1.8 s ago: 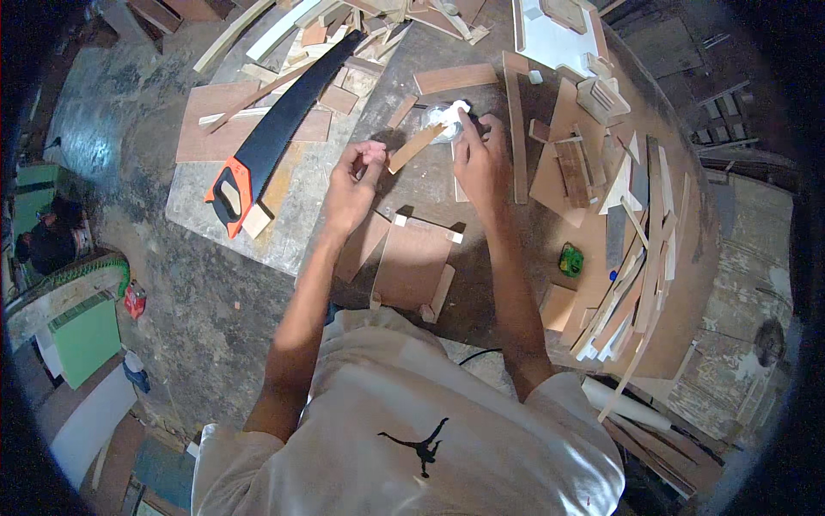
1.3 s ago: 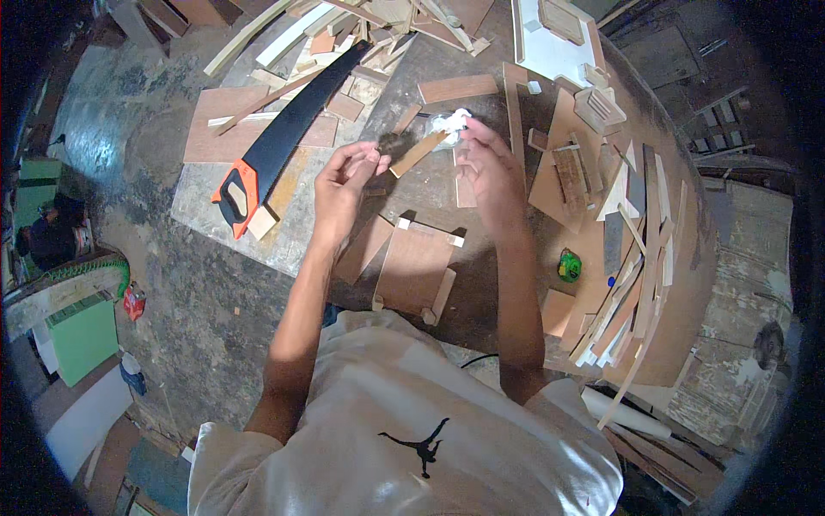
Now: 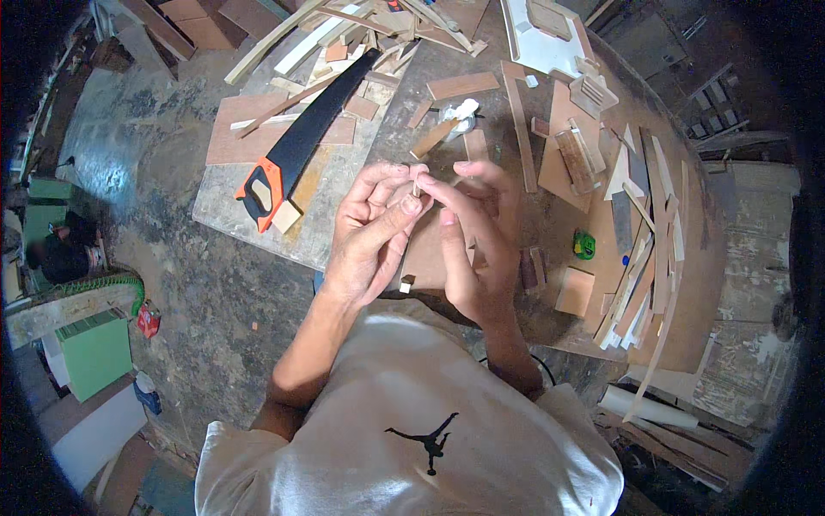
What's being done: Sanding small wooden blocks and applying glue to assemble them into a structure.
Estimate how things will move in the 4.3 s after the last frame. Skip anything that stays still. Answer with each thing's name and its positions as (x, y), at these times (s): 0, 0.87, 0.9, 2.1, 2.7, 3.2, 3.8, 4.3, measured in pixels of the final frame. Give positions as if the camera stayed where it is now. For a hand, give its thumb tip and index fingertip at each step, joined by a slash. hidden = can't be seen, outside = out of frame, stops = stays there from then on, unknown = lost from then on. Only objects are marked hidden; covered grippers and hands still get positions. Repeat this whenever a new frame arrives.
small wooden block: (416, 190) (416, 187) (415, 187) (424, 195) (419, 195) (422, 192) (423, 181) (402, 147)
left hand: (407, 210)/(396, 167) (408, 204)/(398, 171) (408, 204)/(398, 172) (416, 216)/(397, 171) (404, 211)/(404, 173) (404, 209)/(406, 171) (409, 191)/(412, 159) (395, 156)/(392, 145)
right hand: (447, 217)/(425, 183) (448, 220)/(427, 186) (447, 219)/(427, 186) (474, 221)/(436, 189) (451, 221)/(437, 195) (458, 215)/(436, 189) (466, 197)/(436, 171) (471, 147)/(473, 131)

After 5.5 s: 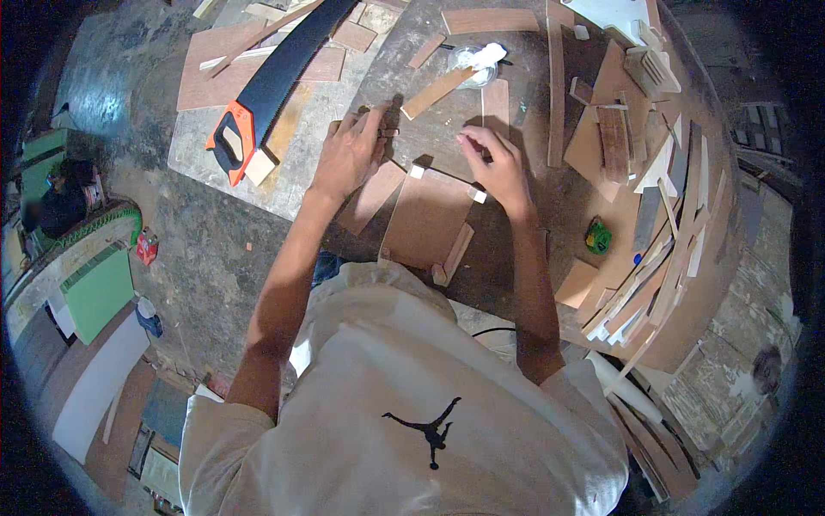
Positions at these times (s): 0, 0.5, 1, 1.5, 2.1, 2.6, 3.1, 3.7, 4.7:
small wooden block: hidden (393, 132) (391, 133) (390, 133) (390, 133) (391, 134) (393, 133) (447, 125) (426, 166)
left hand: (383, 139)/(384, 105) (383, 148)/(381, 115) (387, 147)/(384, 123) (386, 145)/(385, 126) (385, 146)/(384, 126) (384, 146)/(383, 125) (386, 146)/(384, 126) (383, 145)/(378, 115) (420, 186)/(421, 158)
right hand: (464, 143)/(469, 131) (411, 144)/(413, 125) (402, 143)/(405, 125) (404, 140)/(405, 123) (406, 140)/(404, 122) (406, 140)/(404, 122) (404, 140)/(404, 125) (448, 132)/(450, 113) (443, 160)/(449, 142)

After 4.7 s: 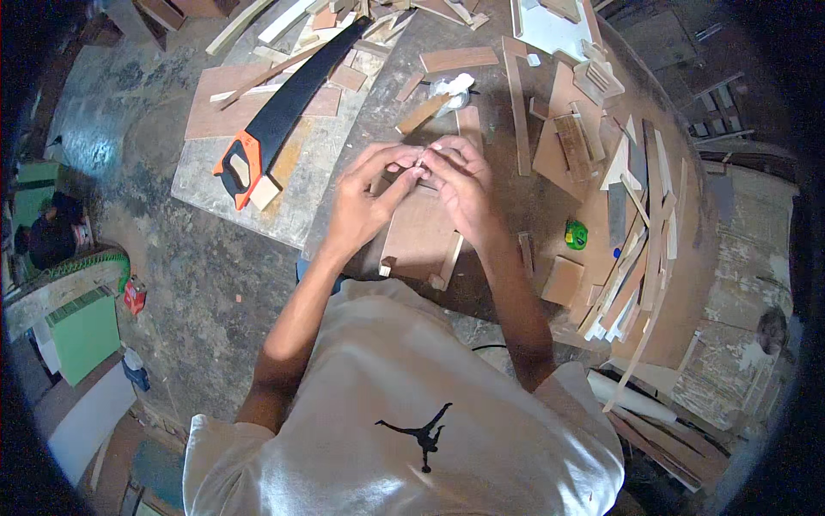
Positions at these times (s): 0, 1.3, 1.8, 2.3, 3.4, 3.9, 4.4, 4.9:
small wooden block: (420, 164) (375, 164) (379, 167) (369, 191) (372, 195) (374, 197) (376, 200) (369, 188)
left hand: (417, 178)/(416, 155) (376, 176)/(368, 154) (373, 181)/(364, 148) (371, 208)/(361, 164) (371, 218)/(363, 173) unknown
right hand: (433, 159)/(435, 146) (471, 99)/(472, 79) (433, 173)/(409, 139) (407, 206)/(378, 181) (424, 221)/(378, 194) (441, 220)/(382, 199) (441, 209)/(386, 204) (489, 145)/(476, 110)

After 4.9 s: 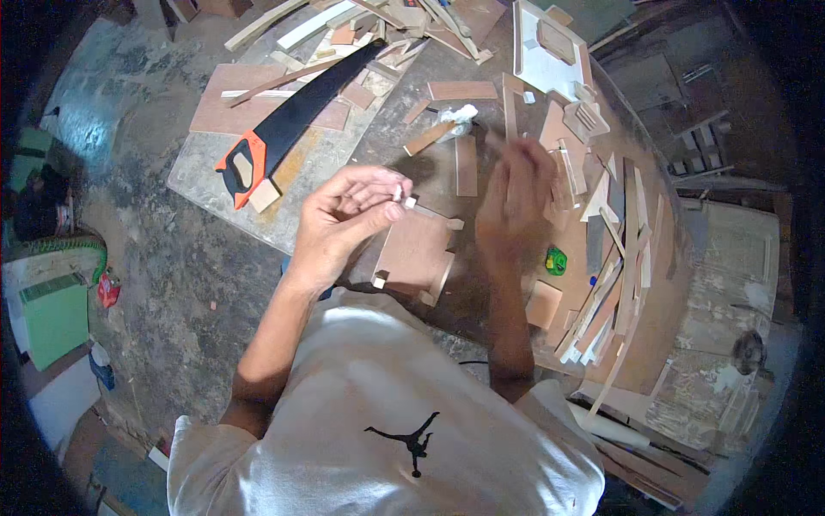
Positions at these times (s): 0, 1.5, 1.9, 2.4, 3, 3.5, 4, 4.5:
small wooden block: (398, 193) (395, 191) (397, 193) (402, 190) (405, 198) (403, 197) (403, 199) (410, 205)
left hand: (395, 215)/(393, 178) (391, 206)/(390, 178) (394, 206)/(394, 181) (400, 209)/(397, 176) (403, 219)/(397, 182) (400, 216)/(397, 180) (400, 221)/(400, 183) (406, 225)/(408, 187)
right hand: (499, 171)/(493, 139) (468, 141)/(462, 118) (473, 140)/(470, 120) (465, 166)/(451, 141) (443, 224)/(421, 199) (441, 231)/(415, 197) (459, 228)/(428, 202) (440, 217)/(418, 198)

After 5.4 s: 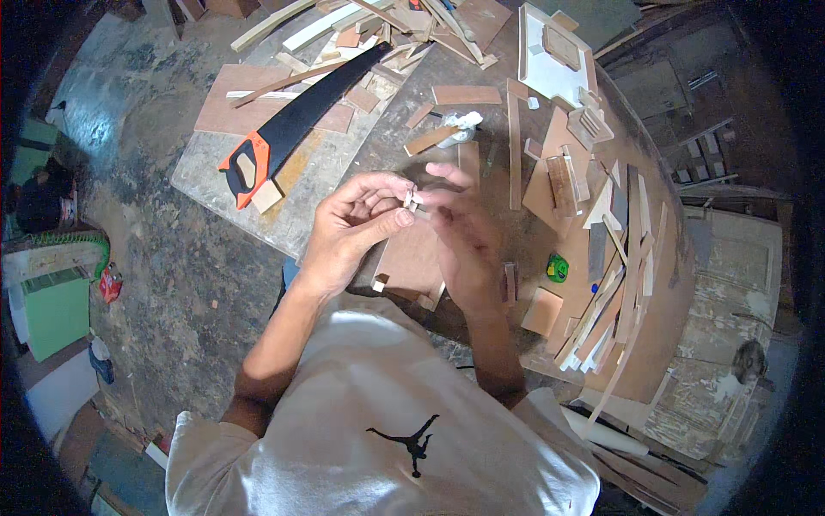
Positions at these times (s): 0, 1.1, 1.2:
small wooden block: (409, 200) (395, 179) (395, 176)
left hand: (404, 218)/(404, 184) (396, 198)/(395, 175) (394, 193)/(393, 172)
right hand: (438, 224)/(426, 197) (490, 154)/(491, 139) (487, 150)/(489, 136)

